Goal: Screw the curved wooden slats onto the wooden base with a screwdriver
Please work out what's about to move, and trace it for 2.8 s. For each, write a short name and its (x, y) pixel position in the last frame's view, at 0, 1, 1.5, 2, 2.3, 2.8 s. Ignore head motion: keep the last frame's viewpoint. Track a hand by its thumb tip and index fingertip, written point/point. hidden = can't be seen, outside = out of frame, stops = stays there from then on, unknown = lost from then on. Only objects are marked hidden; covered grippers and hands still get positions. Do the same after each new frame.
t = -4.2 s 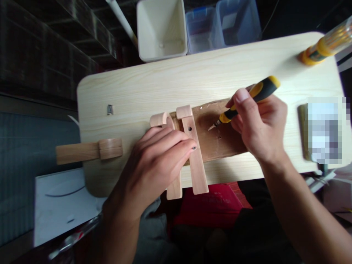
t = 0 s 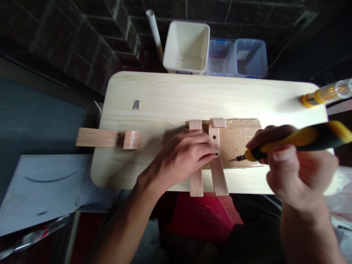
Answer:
yellow and black screwdriver: (291, 144) (252, 170) (255, 174) (253, 172) (252, 165) (236, 162)
right hand: (262, 149)/(251, 154) (226, 174)/(226, 162) (231, 174)/(228, 163) (230, 173)/(225, 163) (227, 170)/(227, 162) (229, 172)/(215, 152)

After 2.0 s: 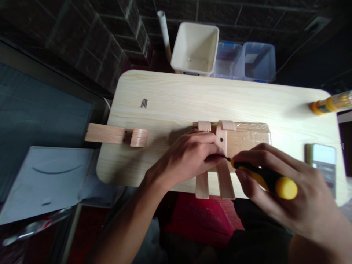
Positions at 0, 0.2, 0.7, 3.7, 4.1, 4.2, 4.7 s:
yellow and black screwdriver: (265, 177) (264, 171) (247, 166) hidden (254, 161) stops
right hand: (239, 177)/(235, 167) (237, 174)/(237, 165) (238, 176)/(228, 155) unknown

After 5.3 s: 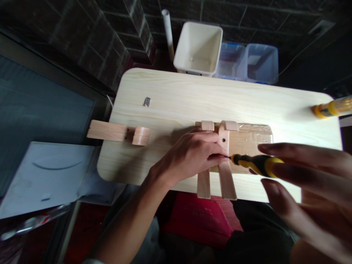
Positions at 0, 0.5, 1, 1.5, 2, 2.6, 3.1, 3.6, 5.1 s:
yellow and black screwdriver: (259, 164) (257, 167) (259, 164) (262, 165) (260, 164) (260, 163) (254, 164) (253, 161) (251, 160)
right hand: (273, 183)/(267, 168) (268, 183)/(266, 173) (277, 190)/(274, 167) (267, 187)/(267, 165) (277, 176)/(267, 170) (262, 185)/(264, 171) (258, 186)/(255, 173) (262, 182)/(254, 170) (252, 177)/(252, 166)

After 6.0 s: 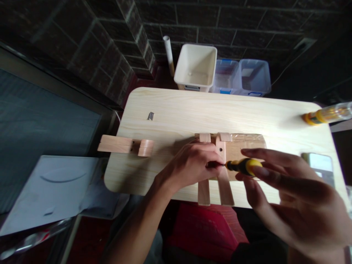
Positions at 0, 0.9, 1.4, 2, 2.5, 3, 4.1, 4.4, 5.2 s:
yellow and black screwdriver: (245, 166) (245, 168) (245, 170) (244, 171) (244, 172) (248, 174) (244, 177) (237, 171) (243, 172)
right hand: (246, 184)/(247, 169) (244, 179)/(247, 170) (245, 187)/(245, 178) (244, 188)/(244, 179) (243, 187)/(242, 160) (239, 191)/(246, 166) (242, 196)/(242, 174) (252, 192)/(239, 171) (251, 190)/(246, 167)

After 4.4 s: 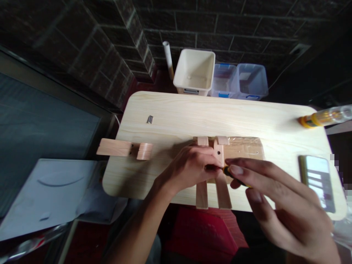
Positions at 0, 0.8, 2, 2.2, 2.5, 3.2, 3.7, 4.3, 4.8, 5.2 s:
right hand: (248, 195)/(234, 174) (248, 193)/(241, 171) (240, 196)/(237, 173) (237, 196)/(234, 173) (236, 189)/(237, 167) (237, 186)/(249, 170) (245, 188)/(248, 176) (246, 191)/(245, 175) (239, 187)/(250, 177) (237, 192)/(236, 171)

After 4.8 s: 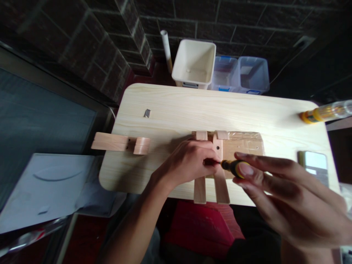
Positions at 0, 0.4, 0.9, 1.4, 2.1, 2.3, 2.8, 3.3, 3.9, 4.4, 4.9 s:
right hand: (239, 182)/(252, 173) (236, 187)/(237, 166) (237, 182)/(233, 172) (238, 189)/(231, 180) (240, 191)/(232, 179) (240, 188)/(237, 177) (241, 188)/(238, 183) (239, 186)/(237, 178) (242, 189)/(236, 180) (240, 184)/(239, 177) (247, 186)/(242, 175)

